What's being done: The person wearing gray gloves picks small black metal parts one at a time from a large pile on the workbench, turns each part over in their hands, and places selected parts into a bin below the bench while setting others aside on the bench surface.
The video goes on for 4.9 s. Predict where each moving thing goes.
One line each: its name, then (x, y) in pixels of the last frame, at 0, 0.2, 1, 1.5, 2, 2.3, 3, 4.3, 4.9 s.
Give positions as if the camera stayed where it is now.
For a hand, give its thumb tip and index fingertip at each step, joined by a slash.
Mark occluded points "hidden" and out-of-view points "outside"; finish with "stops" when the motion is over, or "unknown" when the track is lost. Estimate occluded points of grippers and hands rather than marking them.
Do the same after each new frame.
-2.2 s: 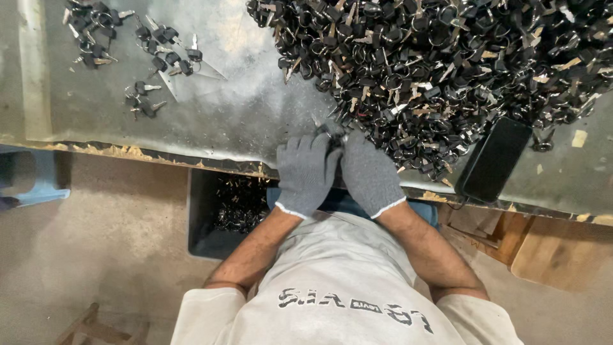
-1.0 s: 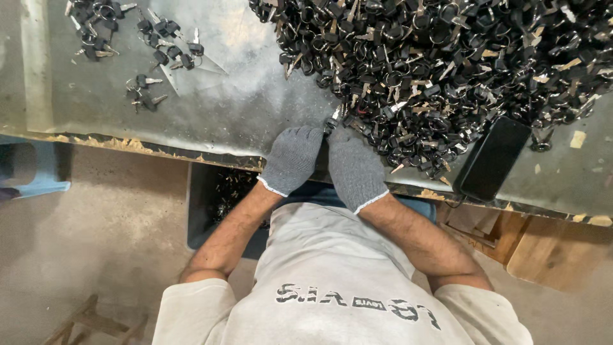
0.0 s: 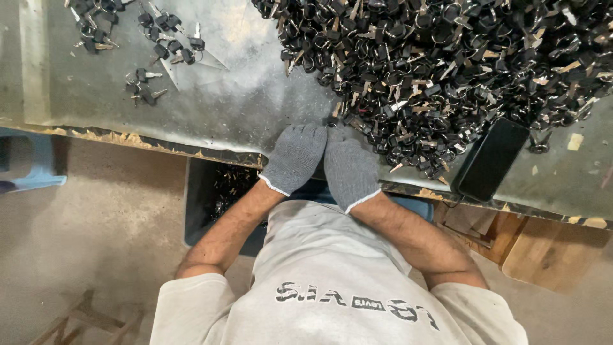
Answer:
black-headed keys on a ring: (331, 121) (330, 127) (325, 121) (318, 120) (330, 121) (329, 121) (333, 130) (125, 63) (125, 63)
black-headed keys on a ring: hidden hidden hidden hidden hidden hidden hidden (337, 129) (343, 142)
small metal trimming tool: (334, 138) (334, 138) (330, 139) (334, 146) (337, 141) (339, 138) hidden hidden (327, 164)
left hand: (317, 147)/(321, 130) (321, 139)/(321, 125) (319, 144)/(315, 129) (321, 139)/(309, 110) (319, 150)/(326, 128) (318, 144)/(318, 129) (314, 151)/(325, 137) (323, 146)/(322, 139) (333, 139)/(353, 118)
right hand: (340, 150)/(342, 137) (333, 150)/(342, 142) (330, 151)/(336, 138) (337, 153)/(346, 141) (330, 149)/(336, 139) (331, 150)/(345, 135) (336, 156)/(342, 153) (341, 153)/(348, 144) (333, 178)/(343, 166)

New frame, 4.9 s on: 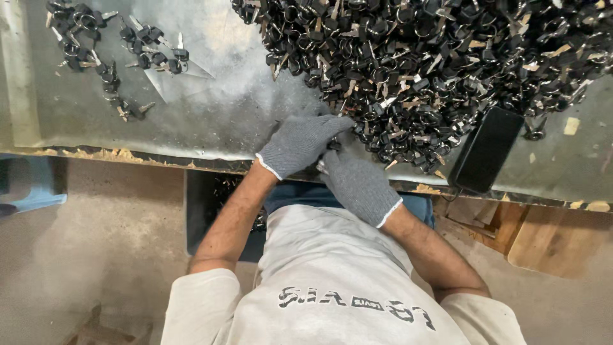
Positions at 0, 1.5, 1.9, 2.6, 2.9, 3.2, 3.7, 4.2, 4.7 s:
black-headed keys on a ring: (336, 142) (325, 134) (323, 134) (320, 133) (328, 139) (327, 137) (323, 139) (327, 126) (327, 141)
small metal trimming tool: (322, 166) hidden hidden hidden (327, 149) hidden hidden hidden hidden
left hand: (325, 139)/(344, 118) (315, 147)/(314, 140) (319, 157)/(315, 153) (312, 153)/(313, 143) (314, 152)/(313, 140) (313, 152)/(313, 143) (318, 154)/(318, 146) (314, 153)/(324, 133) (320, 154)/(312, 153)
right hand: (329, 180)/(339, 166) (336, 153)/(340, 148) (340, 147)/(343, 138) (336, 157)/(341, 146) (330, 163)/(340, 143) (329, 161)/(336, 151) (338, 153)/(346, 145) (328, 155)/(334, 131) (338, 162)/(342, 156)

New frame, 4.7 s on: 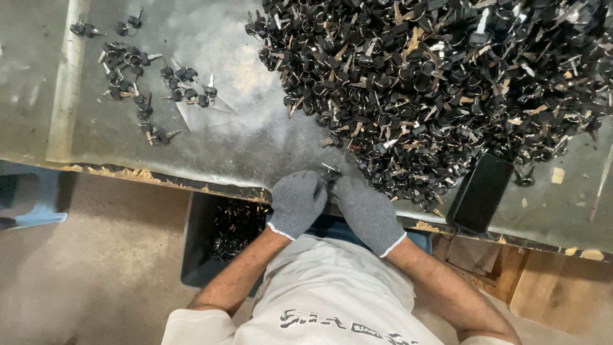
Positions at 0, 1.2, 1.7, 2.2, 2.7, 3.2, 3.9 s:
black-headed keys on a ring: (332, 175) (215, 110) stops
black-headed keys on a ring: (334, 140) (339, 151) (331, 172) (338, 170) (336, 166) (334, 179) (333, 173)
small metal trimming tool: hidden (335, 191) (338, 178) (345, 178) (336, 186) (334, 189) (341, 188)
left hand: (325, 187)/(318, 185) (333, 156)/(339, 144) (321, 183)/(320, 174) (323, 184)/(324, 175) (324, 188)/(320, 181) (320, 191)/(312, 191) (323, 181)/(321, 165)
right hand: (342, 196)/(345, 190) (338, 201)/(347, 193) (334, 190)/(344, 178) (339, 194)/(347, 177) (337, 192)/(348, 189) (331, 203)/(339, 189) (339, 201)/(350, 189)

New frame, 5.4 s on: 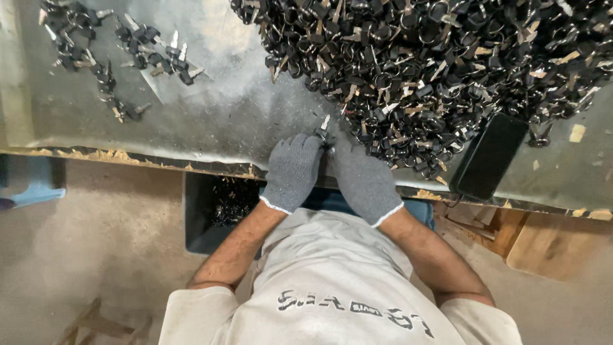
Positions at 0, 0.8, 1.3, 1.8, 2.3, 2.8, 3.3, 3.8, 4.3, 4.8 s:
black-headed keys on a ring: (323, 134) (329, 129) (328, 140) (236, 102) (148, 84) stops
black-headed keys on a ring: hidden hidden hidden hidden (306, 108) (334, 142) (331, 133) stops
left hand: (317, 151)/(317, 145) (316, 154)/(318, 139) (320, 161)/(315, 160) (281, 128)/(277, 128) (310, 134)/(316, 110) (332, 152)/(331, 140) (316, 148)/(317, 137) (318, 149)/(318, 140) (317, 146)/(319, 137) (311, 153)/(319, 132)
right hand: (337, 158)/(344, 129) (330, 155)/(340, 140) (330, 166)/(336, 145) (334, 164)/(343, 134) (333, 162)/(343, 142) (336, 169)/(346, 158) (331, 148)/(343, 148) (341, 148)/(348, 137) (330, 151)/(341, 145) (332, 158)/(342, 137)

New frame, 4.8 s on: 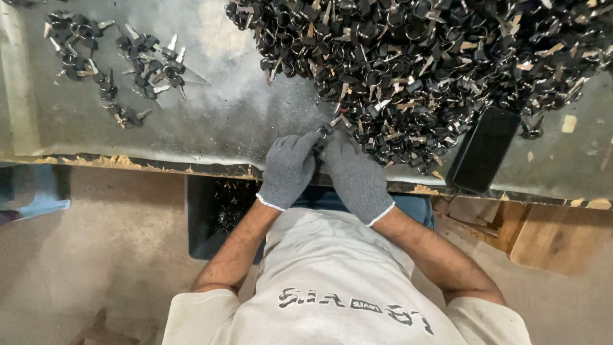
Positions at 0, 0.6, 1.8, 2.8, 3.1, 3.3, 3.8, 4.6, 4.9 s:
black-headed keys on a ring: (326, 129) (316, 143) (324, 136) (321, 133) (326, 142) (322, 143) (325, 145) (162, 80) (162, 80)
left hand: (309, 154)/(316, 132) (313, 154)/(308, 152) (312, 148)/(315, 139) (310, 155)/(317, 135) (315, 153)/(310, 149) (315, 154)/(310, 151) (316, 154)/(307, 156) (318, 137)/(315, 127) (315, 148)/(306, 139)
right hand: (330, 158)/(339, 137) (334, 167)/(343, 162) (327, 151)/(336, 146) (321, 160)/(329, 139) (331, 163)/(339, 150) (334, 165)/(341, 161) (337, 154)/(345, 149) (329, 176)/(337, 169) (328, 162)/(337, 133)

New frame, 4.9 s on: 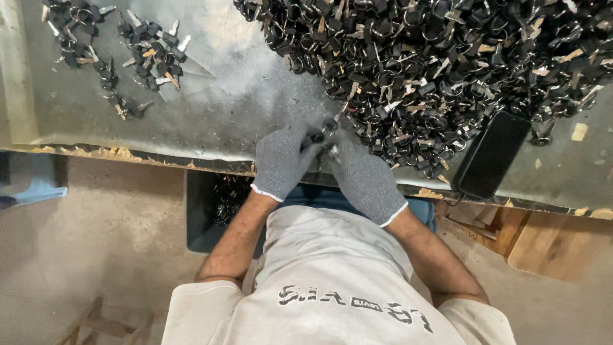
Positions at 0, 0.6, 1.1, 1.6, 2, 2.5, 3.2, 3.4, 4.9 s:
black-headed keys on a ring: (327, 128) (330, 129) (326, 123) (329, 141) (328, 143) (319, 128) (327, 128) (328, 128) (329, 140)
small metal trimming tool: hidden hidden hidden (331, 156) (336, 155) (338, 153) (339, 143) (332, 140) (336, 146)
left hand: (319, 146)/(311, 137) (316, 150)/(317, 142) (315, 153)/(322, 134) (316, 153)/(310, 150) (317, 153)/(310, 152) (321, 146)/(317, 137) (319, 149)/(318, 140) stops
right hand: (332, 161)/(342, 132) (336, 152)/(345, 132) (336, 156)/(345, 141) (332, 166)/(342, 158) (334, 166)/(343, 130) (334, 160)/(344, 139) (335, 155)/(343, 134) (333, 151)/(338, 131) (334, 154)/(344, 145)

